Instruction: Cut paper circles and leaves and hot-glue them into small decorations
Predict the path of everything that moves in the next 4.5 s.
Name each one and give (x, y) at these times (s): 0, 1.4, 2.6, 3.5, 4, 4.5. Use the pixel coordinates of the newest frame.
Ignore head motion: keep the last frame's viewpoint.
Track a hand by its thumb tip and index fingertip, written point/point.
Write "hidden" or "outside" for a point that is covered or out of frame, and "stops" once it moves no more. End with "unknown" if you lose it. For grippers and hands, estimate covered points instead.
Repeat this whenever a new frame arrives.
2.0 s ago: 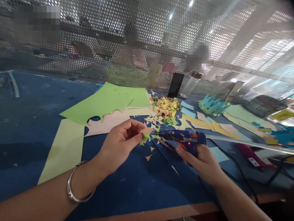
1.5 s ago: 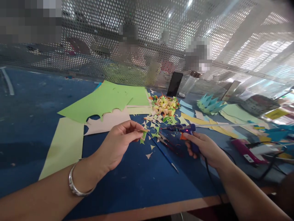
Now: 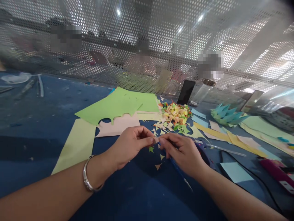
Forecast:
small folded peach and green paper decoration: (156, 140) (159, 139) (162, 140) (163, 141) (160, 142) (159, 141)
left hand: (158, 139)/(156, 140) (161, 139)/(159, 135) (165, 144)/(164, 136) (163, 147)/(166, 136) (160, 145)/(165, 134) (156, 140)/(161, 130)
right hand: (161, 140)/(159, 147) (164, 143)/(163, 147) (164, 147)/(164, 147) (167, 146)/(167, 150) stops

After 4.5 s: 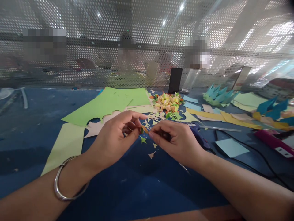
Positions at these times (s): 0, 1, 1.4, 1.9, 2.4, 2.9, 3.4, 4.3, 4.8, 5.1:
blue hot glue gun: (196, 133) (188, 129) (196, 126) (205, 110) (209, 93) (187, 120) (181, 130) stops
small folded peach and green paper decoration: (144, 130) (142, 126) (141, 124) (140, 126) (139, 124) (142, 124) (143, 128) (143, 130) stops
left hand: (141, 129)/(145, 119) (142, 126)/(139, 115) (141, 125)/(136, 114) (140, 125)/(136, 117) (139, 125)/(133, 122) (140, 124)/(134, 123) (142, 125)/(140, 128) (144, 129)/(141, 130) stops
right hand: (152, 134)/(153, 139) (195, 136)/(200, 136) (200, 131)/(205, 133) (216, 123)/(209, 124) (208, 111)/(203, 112) (181, 135)/(186, 142) (179, 141)/(180, 145) (179, 141)/(184, 148) (179, 142)/(187, 149) (180, 141)/(188, 149)

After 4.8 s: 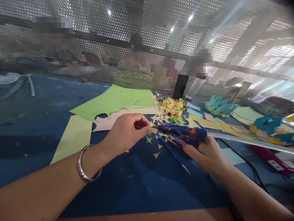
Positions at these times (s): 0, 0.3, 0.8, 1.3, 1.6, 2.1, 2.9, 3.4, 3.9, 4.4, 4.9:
blue hot glue gun: (185, 134) (186, 134) (189, 130) (191, 128) (191, 129) (194, 132) (200, 138) stops
small folded peach and green paper decoration: (153, 130) (153, 130) (153, 131) (152, 125) (153, 124) (155, 126) (160, 129) (158, 128) (153, 142) (138, 132) (148, 138)
left hand: (157, 128)/(150, 130) (157, 129)/(150, 131) (154, 129)/(151, 132) (149, 122)/(149, 123) (150, 122)/(147, 124) (156, 125)/(150, 127) (161, 132)/(154, 131) (160, 132)/(157, 133) (153, 143)/(153, 144) (143, 121)/(137, 127) (152, 120)/(147, 128)
right hand: (185, 144)/(192, 152) (186, 144)/(193, 151) (186, 141)/(188, 147) (187, 134)/(193, 142) (189, 135)/(197, 145) (162, 134)/(165, 138) (163, 133)/(164, 138) (161, 132)/(163, 138) (165, 134)/(166, 138) (166, 133)/(167, 138) (163, 135)/(163, 137)

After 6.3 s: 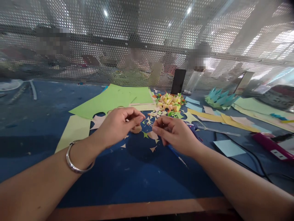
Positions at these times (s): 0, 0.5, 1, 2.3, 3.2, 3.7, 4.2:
small folded peach and green paper decoration: (152, 135) (149, 138) (150, 139) (150, 139) (153, 140) (153, 140) (144, 133)
left hand: (145, 119)/(144, 121) (142, 120)/(142, 117) (146, 122)/(145, 116) (150, 123)/(147, 122) (156, 140)/(155, 137) (155, 141)/(153, 140) (146, 138)/(148, 141)
right hand: (153, 128)/(156, 132) (153, 134)/(152, 136) (155, 129)/(154, 129) (165, 115)/(166, 125) (160, 123)/(162, 123) (160, 127)/(160, 128) (160, 127)/(161, 128)

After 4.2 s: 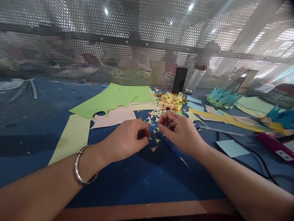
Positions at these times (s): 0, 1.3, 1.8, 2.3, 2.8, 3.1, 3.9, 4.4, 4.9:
small folded peach and green paper decoration: (145, 133) (153, 126) (153, 124) (153, 123) (153, 126) (153, 127) (154, 131) (150, 136) (146, 137)
left hand: (147, 138)/(149, 141) (157, 130)/(151, 124) (156, 130)/(151, 122) (153, 127)/(151, 120) (156, 128)/(153, 123) (156, 128)/(152, 124) (154, 133)/(151, 134) (128, 109)/(129, 107) (123, 105)/(122, 103)
right hand: (161, 127)/(162, 128) (155, 127)/(156, 130) (155, 126)/(157, 128) (156, 124)/(158, 128) (157, 128)/(156, 130) (157, 131)/(156, 131) (159, 133)/(157, 134) (157, 135)/(155, 138) (158, 131)/(157, 132)

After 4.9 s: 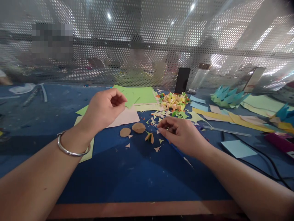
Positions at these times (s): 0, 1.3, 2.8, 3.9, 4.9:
large green paper sheet with scalloped edge: (124, 94) hidden (127, 55) (124, 76) (136, 76)
larger brown cardboard circle: (139, 128) (139, 128) (139, 128) (143, 112) (148, 110)
right hand: (161, 131)/(160, 132) (165, 122)/(165, 123) (169, 111)/(167, 113) (146, 112)/(147, 118) (143, 119)/(150, 105)

